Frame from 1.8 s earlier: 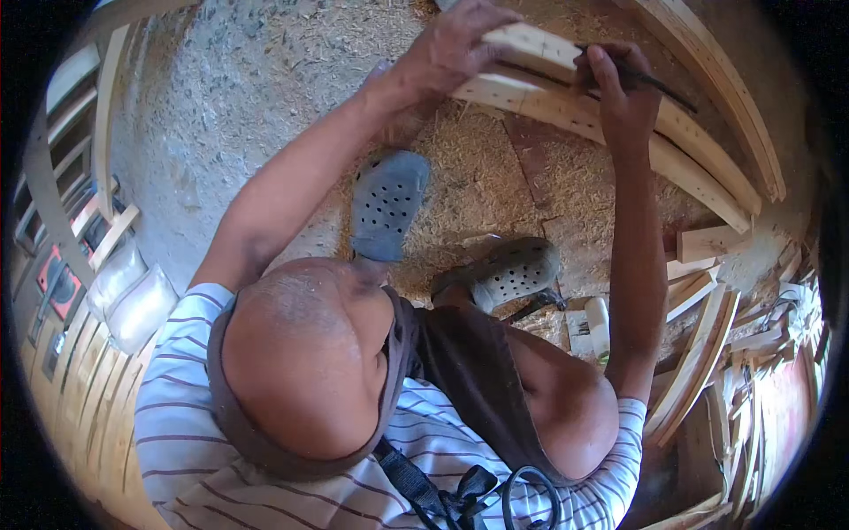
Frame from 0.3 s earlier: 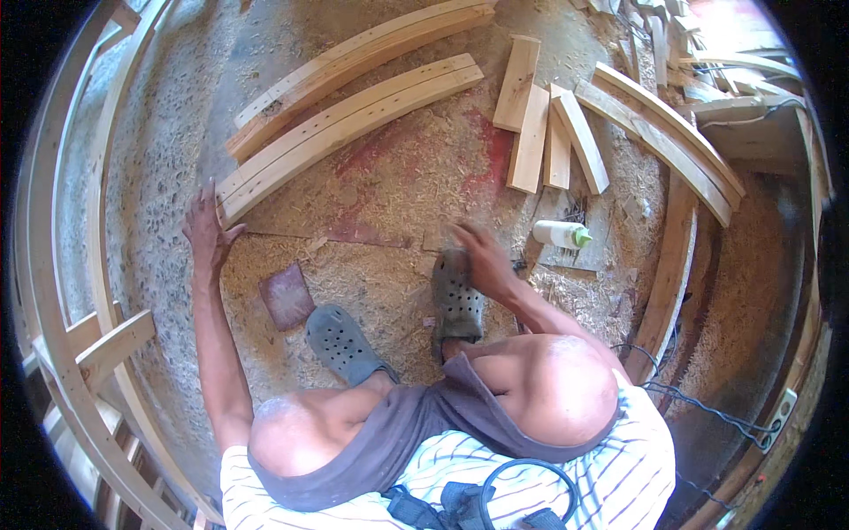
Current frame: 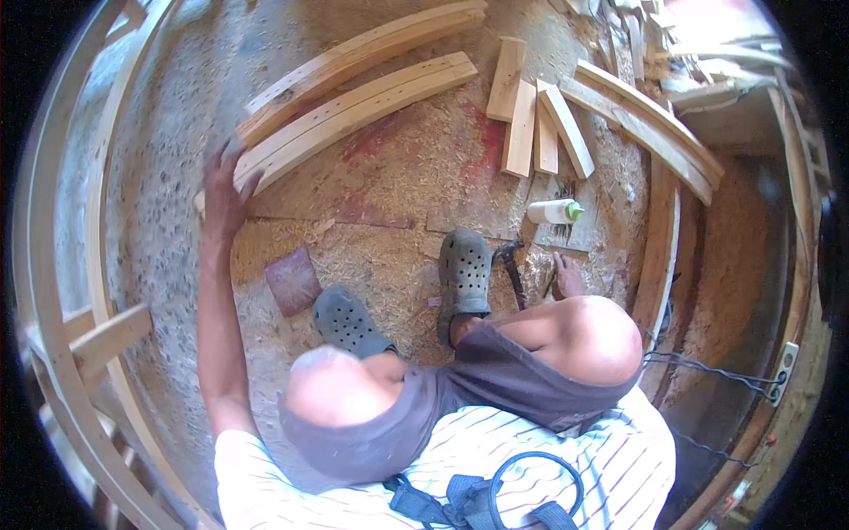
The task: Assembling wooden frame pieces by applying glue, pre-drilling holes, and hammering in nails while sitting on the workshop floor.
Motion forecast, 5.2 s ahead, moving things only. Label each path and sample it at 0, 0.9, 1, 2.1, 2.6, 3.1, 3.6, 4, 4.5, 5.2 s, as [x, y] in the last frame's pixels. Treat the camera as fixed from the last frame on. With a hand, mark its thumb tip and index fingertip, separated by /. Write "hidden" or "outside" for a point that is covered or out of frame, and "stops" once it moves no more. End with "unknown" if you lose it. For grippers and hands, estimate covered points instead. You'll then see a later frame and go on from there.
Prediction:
short wooden block: [505, 79] [505, 79] [505, 79] [505, 68] [535, 100] [459, 143] [373, 172] [406, 166] [426, 176] [428, 174]
white glue bottle with green cap: [553, 212] [553, 212] [553, 212] [553, 212] [553, 212] [548, 210] [543, 209] [560, 143] [508, 142] [523, 144]
left hand: [254, 171]/[240, 144] [163, 414]/[81, 318] outside/[219, 503] unknown
right hand: [561, 275]/[557, 254] [553, 87]/[548, 78] [534, 73]/[533, 59] [486, 95]/[508, 81] [592, 140]/[543, 122] [562, 197]/[484, 160] [547, 222]/[549, 204] [543, 150]/[541, 133] [552, 117]/[492, 89] [559, 115]/[521, 112]

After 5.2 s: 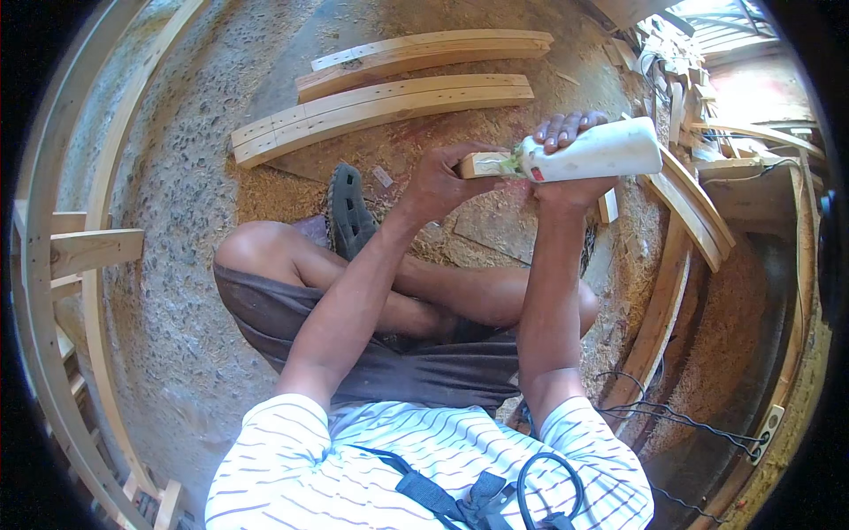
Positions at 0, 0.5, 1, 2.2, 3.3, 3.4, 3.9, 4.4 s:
short wooden block: [483, 167] [483, 167] [477, 161] [512, 150] [505, 166] [501, 165] [391, 157] [422, 151]
white glue bottle with green cap: [588, 151] [594, 155] [567, 126] [549, 147] stops
long wooden beam with dark knot: [378, 93] [378, 93] [378, 93] [377, 91] [262, 119] [262, 120] [244, 141] [250, 120]
left hand: [503, 188]/[501, 155] [500, 188]/[501, 156] [492, 181]/[493, 149] [404, 93]/[382, 79] [229, 122]/[230, 80] [230, 126]/[232, 87] [272, 157]/[246, 96] [359, 116]/[351, 70]
right hand: [620, 136]/[590, 125] [620, 136]/[596, 129] [584, 107]/[560, 111] [526, 148]/[528, 139] [538, 148]/[538, 107] [525, 147]/[527, 108] [399, 168]/[398, 136] [426, 162]/[431, 135]

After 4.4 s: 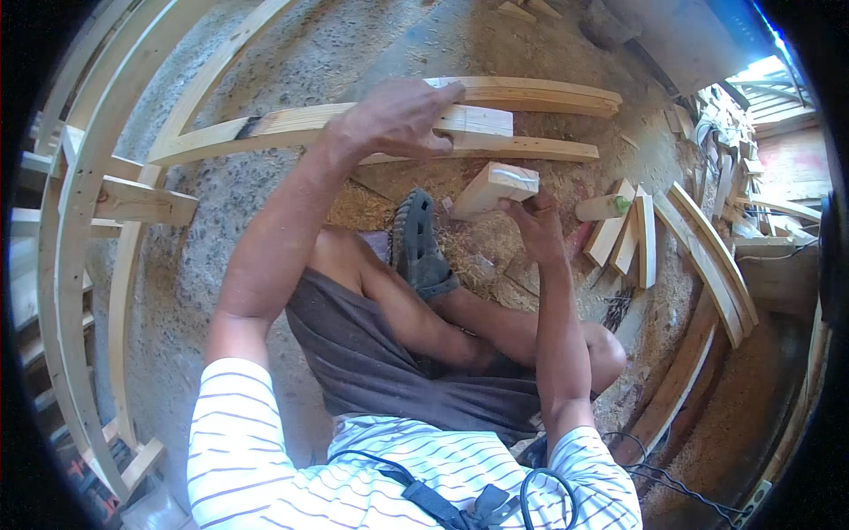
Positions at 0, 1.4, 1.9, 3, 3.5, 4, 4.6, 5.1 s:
short wooden block: [494, 192] [523, 235] [523, 241] [528, 254] stops
long wooden beam with dark knot: [338, 125] [338, 129] [335, 133] hidden [411, 122] [394, 229] [416, 277] [416, 270]
red electric drill: hidden hidden hidden hidden hidden outside [629, 353] [609, 328]
left hand: [448, 148]/[446, 103] [480, 118]/[456, 120] [457, 123]/[431, 118] [480, 103]/[459, 85] [459, 129]/[424, 116] [547, 220]/[539, 175] [568, 276]/[524, 184] [564, 271]/[513, 176]
right hand: [497, 204]/[504, 179] [532, 200]/[534, 195] [532, 213]/[541, 207] unknown

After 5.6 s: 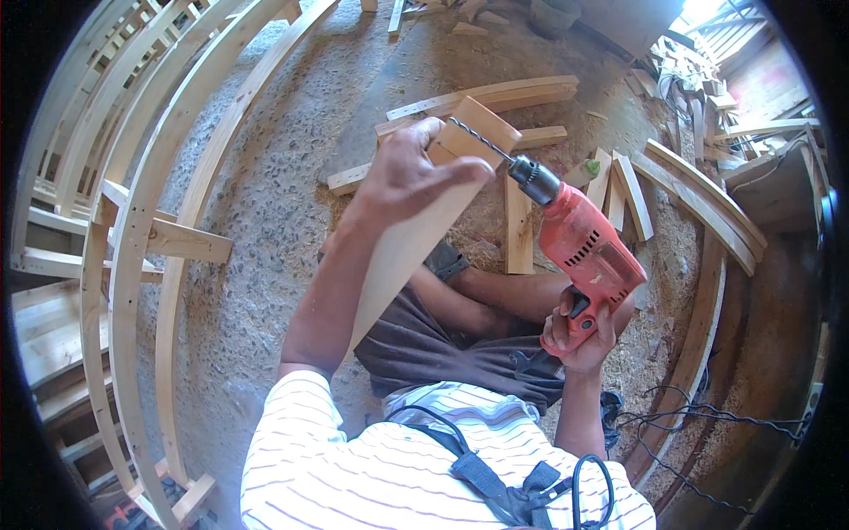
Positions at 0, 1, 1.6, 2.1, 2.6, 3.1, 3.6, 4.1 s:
long wooden beam with dark knot: [414, 232] [394, 218] [428, 236] [431, 260] [468, 274] [442, 270] [424, 245] [421, 245]
red electric drill: [586, 248] [604, 280] [628, 305] [615, 313] [629, 319] [624, 307] [622, 314] [628, 317]
left hand: [487, 173]/[453, 145] [447, 158]/[423, 146] [494, 213]/[482, 182] [519, 247]/[509, 218] [543, 289]/[501, 233] [518, 264]/[488, 213] [491, 234]/[475, 199] [484, 230]/[469, 199]
right hand: [609, 312]/[575, 287] [610, 347]/[618, 307] [651, 325]/[660, 292] [647, 326]/[655, 289] [672, 315]/[668, 308] [672, 307]/[669, 301] [672, 320]/[664, 319] [679, 322]/[663, 322]

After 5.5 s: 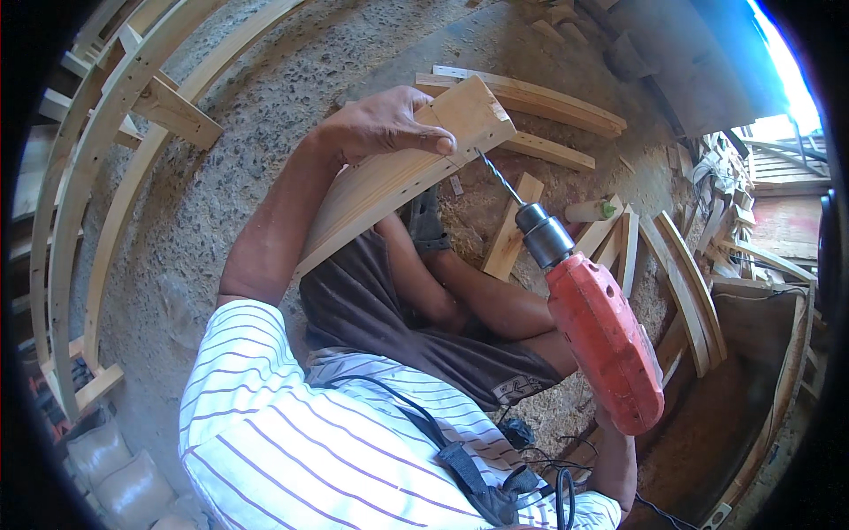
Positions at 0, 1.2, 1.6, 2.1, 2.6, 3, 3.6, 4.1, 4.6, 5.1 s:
long wooden beam with dark knot: [387, 179] [380, 218] [375, 217] [376, 228] [388, 238] [386, 248] [351, 162] [335, 175] [341, 171] [342, 173]
red electric drill: [600, 331] [566, 345] [565, 341] [561, 337] [573, 328] [573, 334] [624, 330] [524, 309] [526, 294] [513, 296]
left hand: [453, 156]/[445, 137] [460, 224]/[455, 182] [417, 243]/[398, 183] [424, 251]/[414, 193] [438, 250]/[425, 195] [445, 268]/[429, 200] [388, 161]/[351, 114] [392, 155]/[365, 108] [403, 149]/[370, 105] [405, 147]/[371, 105]
right hand: [610, 353]/[625, 330] [605, 370]/[617, 331] [613, 351]/[613, 325] [620, 358]/[615, 329] [631, 332]/[617, 328] [616, 333]/[614, 324] [650, 342]/[652, 333] [548, 330]/[572, 306] [545, 319]/[570, 289] [537, 330]/[560, 297]

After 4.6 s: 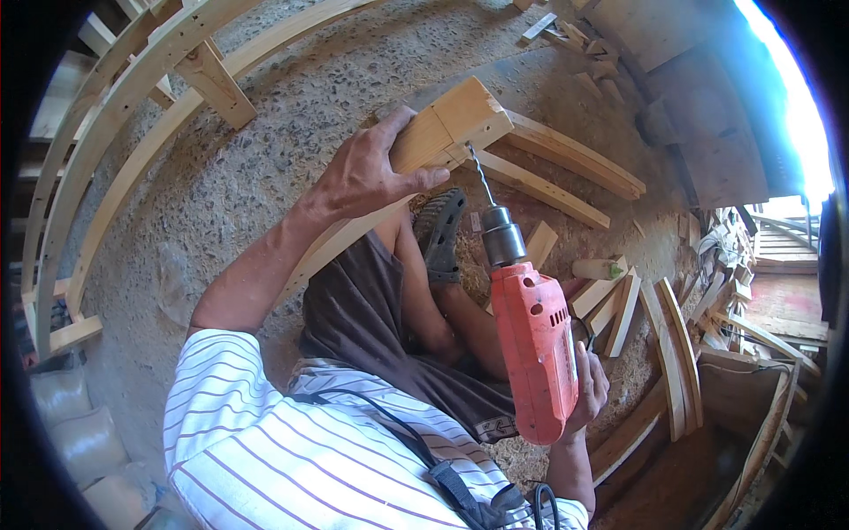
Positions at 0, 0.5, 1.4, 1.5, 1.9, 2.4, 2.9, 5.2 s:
long wooden beam with dark knot: [378, 188] [379, 191] [384, 193] [383, 192] [389, 202] [395, 203] [420, 258] [482, 162]
red electric drill: [532, 342] [520, 343] [523, 336] [524, 332] [528, 315] [534, 306] [563, 348] hidden
left hand: [445, 181]/[419, 128] [448, 180]/[420, 129] [451, 190]/[424, 136] [451, 189]/[424, 136] [451, 197]/[425, 142] [450, 202]/[432, 147] [471, 290]/[481, 199] [564, 217]/[608, 182]
right hand: [545, 368]/[575, 344] [536, 377]/[565, 350] [540, 368]/[567, 336] [541, 366]/[569, 332] [539, 353]/[573, 312] [553, 341]/[578, 304] [584, 352]/[589, 343] [681, 395]/[696, 389]

